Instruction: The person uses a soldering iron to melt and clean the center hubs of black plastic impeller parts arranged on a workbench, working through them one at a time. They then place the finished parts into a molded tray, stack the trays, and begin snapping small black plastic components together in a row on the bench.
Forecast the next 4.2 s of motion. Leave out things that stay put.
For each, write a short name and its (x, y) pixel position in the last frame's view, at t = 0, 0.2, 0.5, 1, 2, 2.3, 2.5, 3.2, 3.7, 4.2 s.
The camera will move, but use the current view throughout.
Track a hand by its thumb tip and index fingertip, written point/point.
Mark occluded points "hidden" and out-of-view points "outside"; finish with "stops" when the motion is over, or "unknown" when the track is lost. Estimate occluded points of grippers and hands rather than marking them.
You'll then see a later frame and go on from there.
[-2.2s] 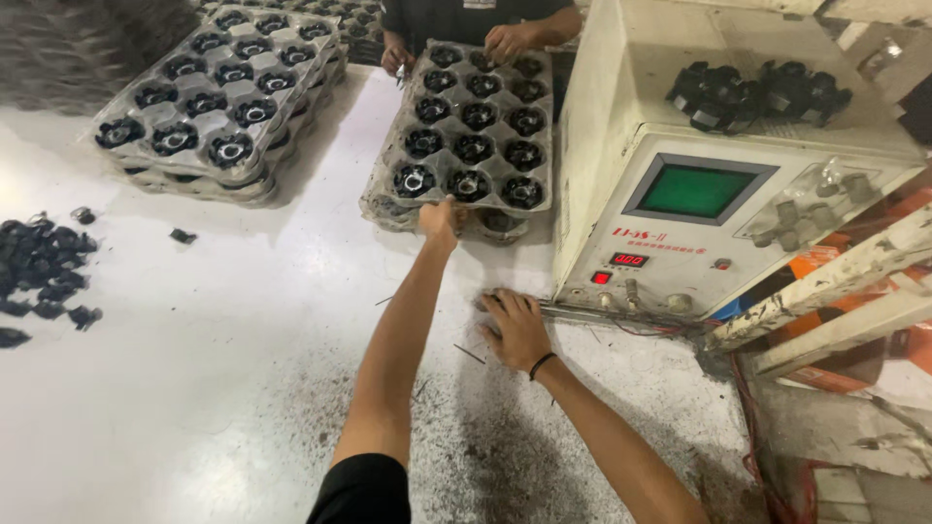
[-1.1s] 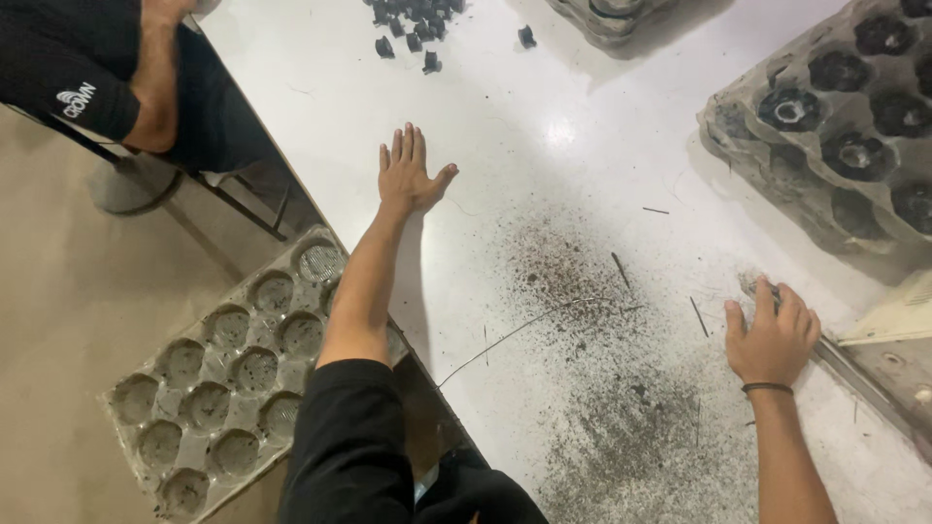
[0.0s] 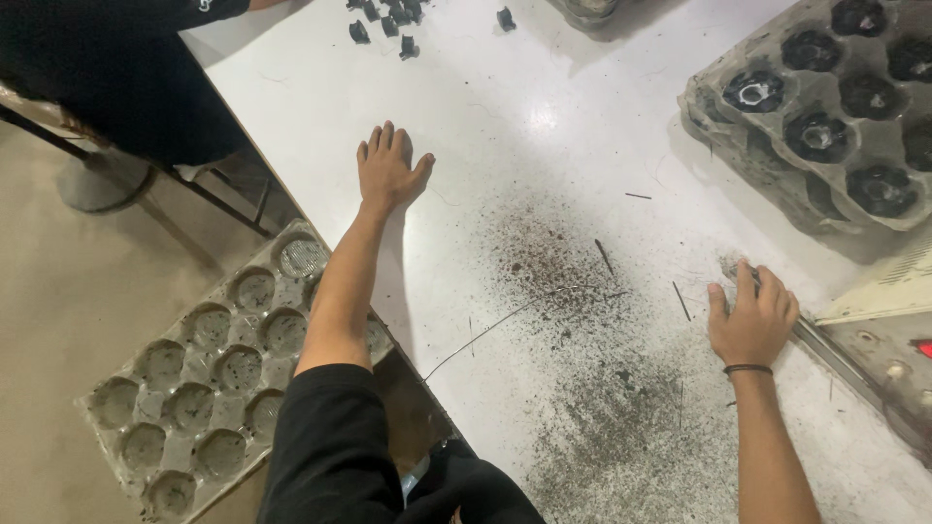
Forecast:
pile of small black plastic components: (387, 13) (387, 13) (387, 13) (387, 13) (559, 205) (609, 271) (648, 344) (794, 496) (844, 516) (832, 509)
left hand: (434, 156)/(402, 127) (431, 155)/(401, 126) (409, 144)/(374, 121) (460, 115)/(441, 90) (592, 164)/(598, 121) (649, 229)/(657, 187) (683, 302)/(696, 256) (797, 424)/(805, 397) (559, 448)/(585, 372) (547, 307)/(550, 272)
right hand: (712, 289)/(741, 268) (712, 289)/(742, 268) (711, 289)/(742, 266) (680, 183)/(729, 158) (589, 153)/(600, 113) (640, 213)/(652, 184) (680, 298)/(694, 269) (628, 487)/(632, 466) outside/(708, 510) (685, 449)/(697, 425)

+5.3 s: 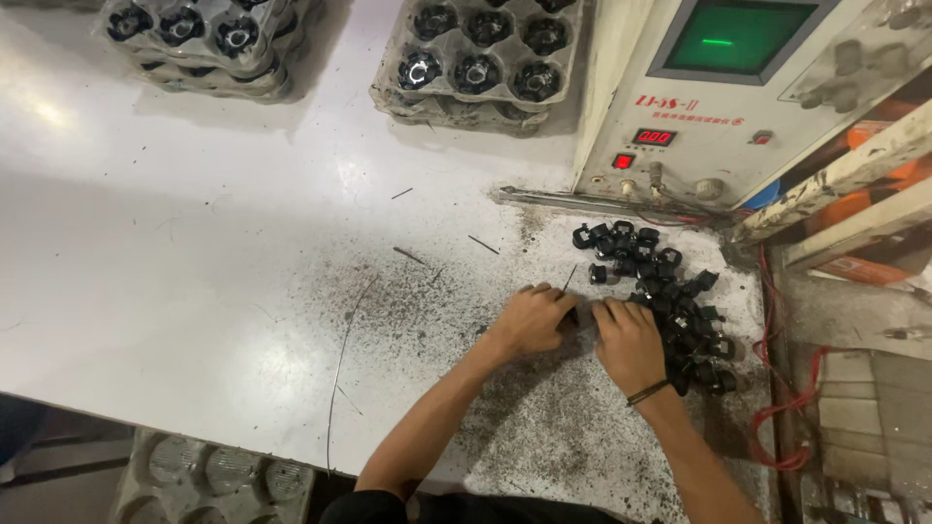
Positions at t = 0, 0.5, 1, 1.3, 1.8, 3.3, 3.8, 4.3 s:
row of joined black plastic components: (568, 313) (560, 322) (558, 332) (555, 329) (554, 336) (551, 344) (551, 350) (549, 362)
left hand: (559, 323)/(571, 303) (559, 328)/(575, 309) (554, 344)/(573, 321) (551, 347)/(573, 324) (548, 364)/(572, 328) (543, 382)/(572, 322) (537, 402)/(577, 323) (540, 403)/(575, 327)
right hand: (606, 325)/(596, 301) (589, 373)/(581, 346) (595, 311)/(591, 293) (588, 365)/(591, 361) (614, 346)/(619, 331) (550, 411)/(554, 403) (578, 425)/(595, 416) (645, 394)/(659, 379)

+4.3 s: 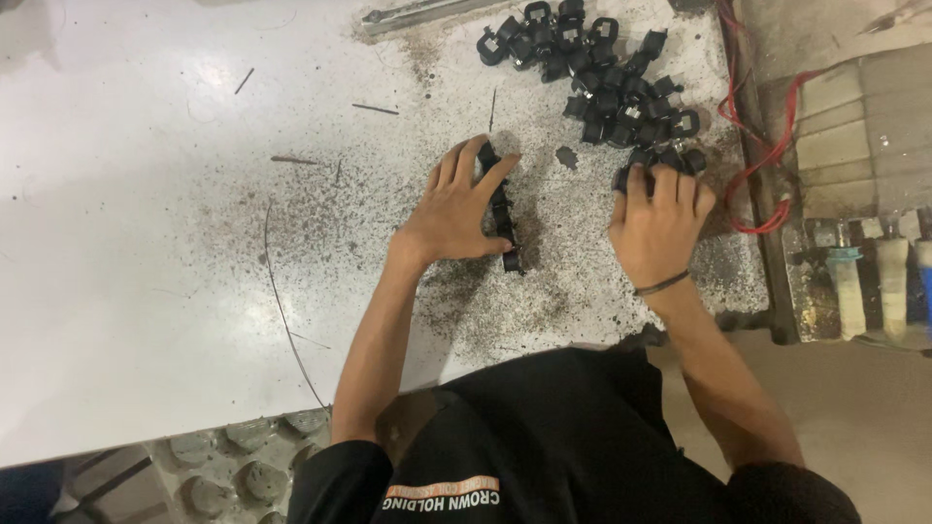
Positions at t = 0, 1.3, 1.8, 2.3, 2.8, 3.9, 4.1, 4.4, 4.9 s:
left hand: (505, 254)/(514, 158) (509, 287)/(511, 275) (506, 297)/(512, 284) (519, 319)/(522, 301) (461, 112)/(468, 100) (499, 125)/(505, 98) (508, 123)/(512, 110) (503, 118)/(512, 91) (512, 124)/(525, 106)
right hand: (610, 200)/(622, 178) (619, 227)/(627, 218) (523, 311)/(532, 302) (612, 239)/(626, 208) (484, 128)/(495, 125) (552, 97)/(540, 73) (555, 119)/(539, 84) (550, 107)/(543, 83) (549, 144)/(556, 130)

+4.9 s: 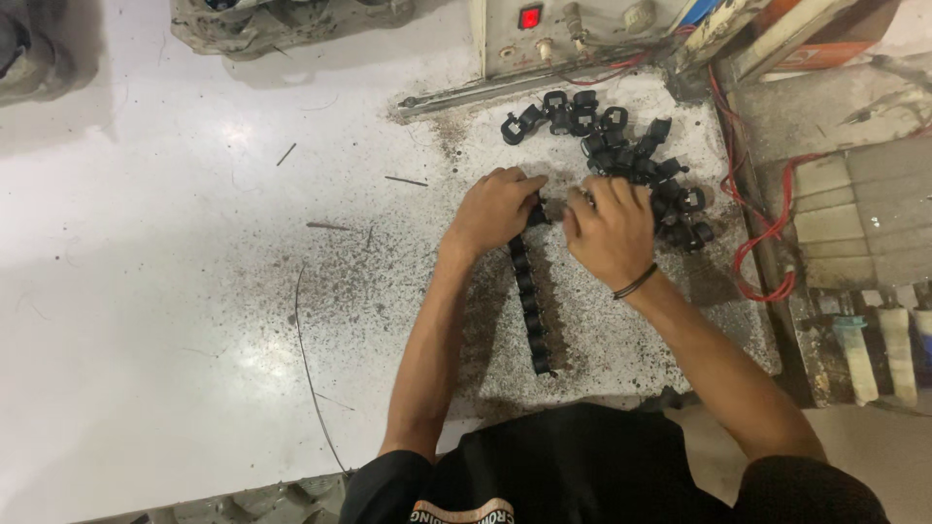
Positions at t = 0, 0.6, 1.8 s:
left hand: (532, 197)/(544, 181) (540, 224)/(551, 196) (540, 242)/(556, 192)
right hand: (566, 215)/(573, 203) (556, 253)/(562, 245) (576, 237)/(597, 230)

